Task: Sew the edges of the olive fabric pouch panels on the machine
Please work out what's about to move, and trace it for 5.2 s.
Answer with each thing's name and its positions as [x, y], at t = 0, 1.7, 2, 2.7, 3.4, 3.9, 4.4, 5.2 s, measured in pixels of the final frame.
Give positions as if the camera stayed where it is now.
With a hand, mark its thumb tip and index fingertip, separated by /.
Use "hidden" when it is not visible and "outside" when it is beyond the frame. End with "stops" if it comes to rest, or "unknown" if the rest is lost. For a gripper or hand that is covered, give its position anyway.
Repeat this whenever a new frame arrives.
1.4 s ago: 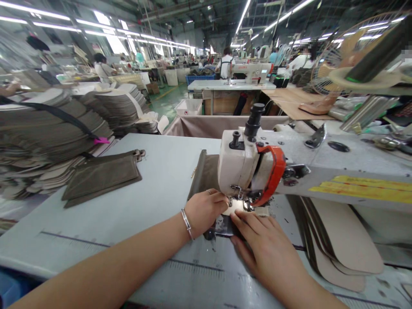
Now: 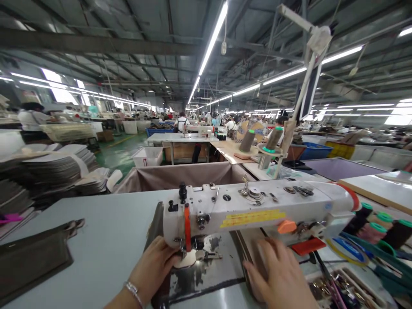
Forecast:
olive fabric pouch panel: [32, 260] [32, 260] outside [5, 271] [1, 271] outside outside outside
beige rounded panel: [261, 251] outside hidden hidden outside outside outside outside
left hand: [177, 253]/[182, 251] [177, 292]/[186, 270] [44, 277]/[54, 262] [48, 263]/[53, 257] outside/[32, 273] [117, 289]/[129, 261] [125, 268]/[122, 273] [179, 259]/[180, 263]
right hand: [250, 262]/[254, 244] outside unknown

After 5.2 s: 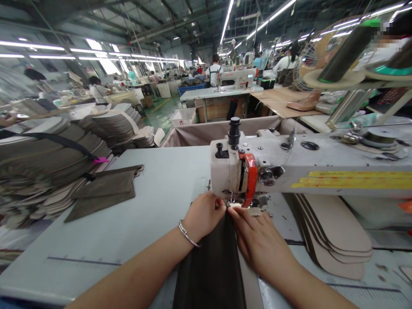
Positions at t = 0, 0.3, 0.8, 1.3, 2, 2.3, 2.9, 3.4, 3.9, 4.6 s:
olive fabric pouch panel: [210, 262] [208, 259] [210, 267] [211, 271] [210, 270] [208, 272] [205, 241] [205, 217] [205, 201] [203, 185]
beige rounded panel: [247, 266] [245, 266] [248, 271] [246, 273] [244, 263] [243, 264] [240, 248] [238, 226] [237, 216] [235, 208]
left hand: [223, 208]/[223, 211] [224, 208]/[224, 211] [223, 209]/[225, 206] outside [225, 232]/[232, 215] [225, 233]/[232, 216] [232, 307]/[240, 298] [228, 269]/[237, 262] [227, 239]/[235, 235] [225, 212]/[231, 211]
right hand: [241, 231]/[230, 210] [241, 231]/[231, 210] [242, 237]/[231, 217] [251, 279]/[237, 254] [251, 275]/[236, 251] [248, 276]/[234, 255] [249, 274]/[236, 253] [249, 270]/[236, 250] [242, 257]/[234, 237] [234, 235]/[231, 211]

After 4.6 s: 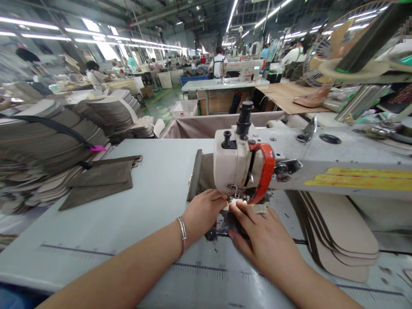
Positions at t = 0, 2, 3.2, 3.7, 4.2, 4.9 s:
olive fabric pouch panel: [100, 181] [100, 181] [100, 181] [104, 179] [110, 189] [197, 261]
beige rounded panel: [345, 223] hidden [235, 257] [235, 251] [234, 246] [240, 259]
left hand: [225, 207]/[232, 206] [224, 231]/[235, 214] [228, 235]/[237, 222] [119, 184]/[120, 177] [127, 183]/[136, 173] [198, 208]/[200, 208]

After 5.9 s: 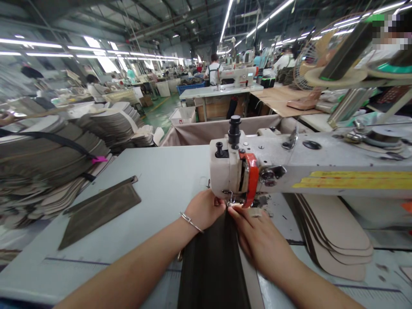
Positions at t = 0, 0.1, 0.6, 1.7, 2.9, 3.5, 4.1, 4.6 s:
olive fabric pouch panel: [211, 262] [211, 266] [214, 270] [205, 276] [203, 226] [204, 205] [201, 190] [201, 183]
beige rounded panel: [248, 266] [249, 268] [248, 271] [244, 261] [238, 234] [237, 219] [235, 210] [234, 207]
left hand: [225, 205]/[227, 204] [225, 203]/[227, 203] outside [225, 233]/[230, 213] [228, 281]/[237, 276] [228, 245]/[236, 241] [228, 221]/[231, 219] [223, 208]/[229, 209]
right hand: [241, 229]/[230, 210] [241, 229]/[229, 212] [250, 271]/[236, 247] [247, 266]/[234, 242] [247, 265]/[234, 245] [247, 263]/[234, 244] [239, 243]/[231, 222] [236, 234]/[231, 211]

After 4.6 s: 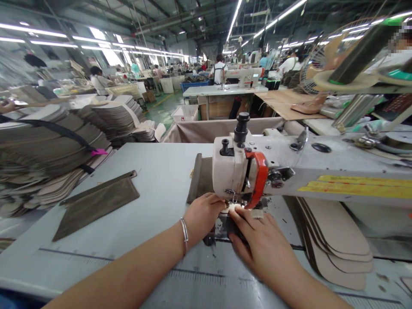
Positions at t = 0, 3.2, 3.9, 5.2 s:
olive fabric pouch panel: [97, 204] [77, 246] [199, 264] [207, 273]
beige rounded panel: [339, 226] hidden [241, 266] [244, 281]
left hand: [223, 208]/[229, 209] [132, 200]/[130, 202] [222, 208]/[224, 210] outside

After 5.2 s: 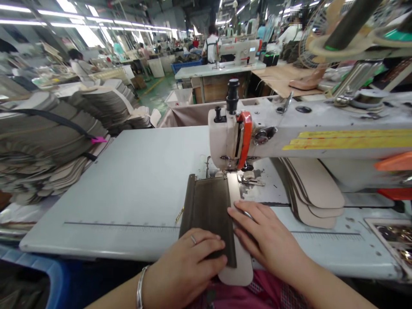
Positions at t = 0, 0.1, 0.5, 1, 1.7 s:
olive fabric pouch panel: [207, 221] [209, 220] [206, 225] [205, 225] [206, 206]
beige rounded panel: [238, 227] [239, 228] [238, 224] [236, 222] [235, 209]
left hand: [217, 266]/[230, 258] [218, 245]/[228, 234] [223, 202]/[228, 185] [223, 199]/[228, 185] [226, 243]/[231, 242]

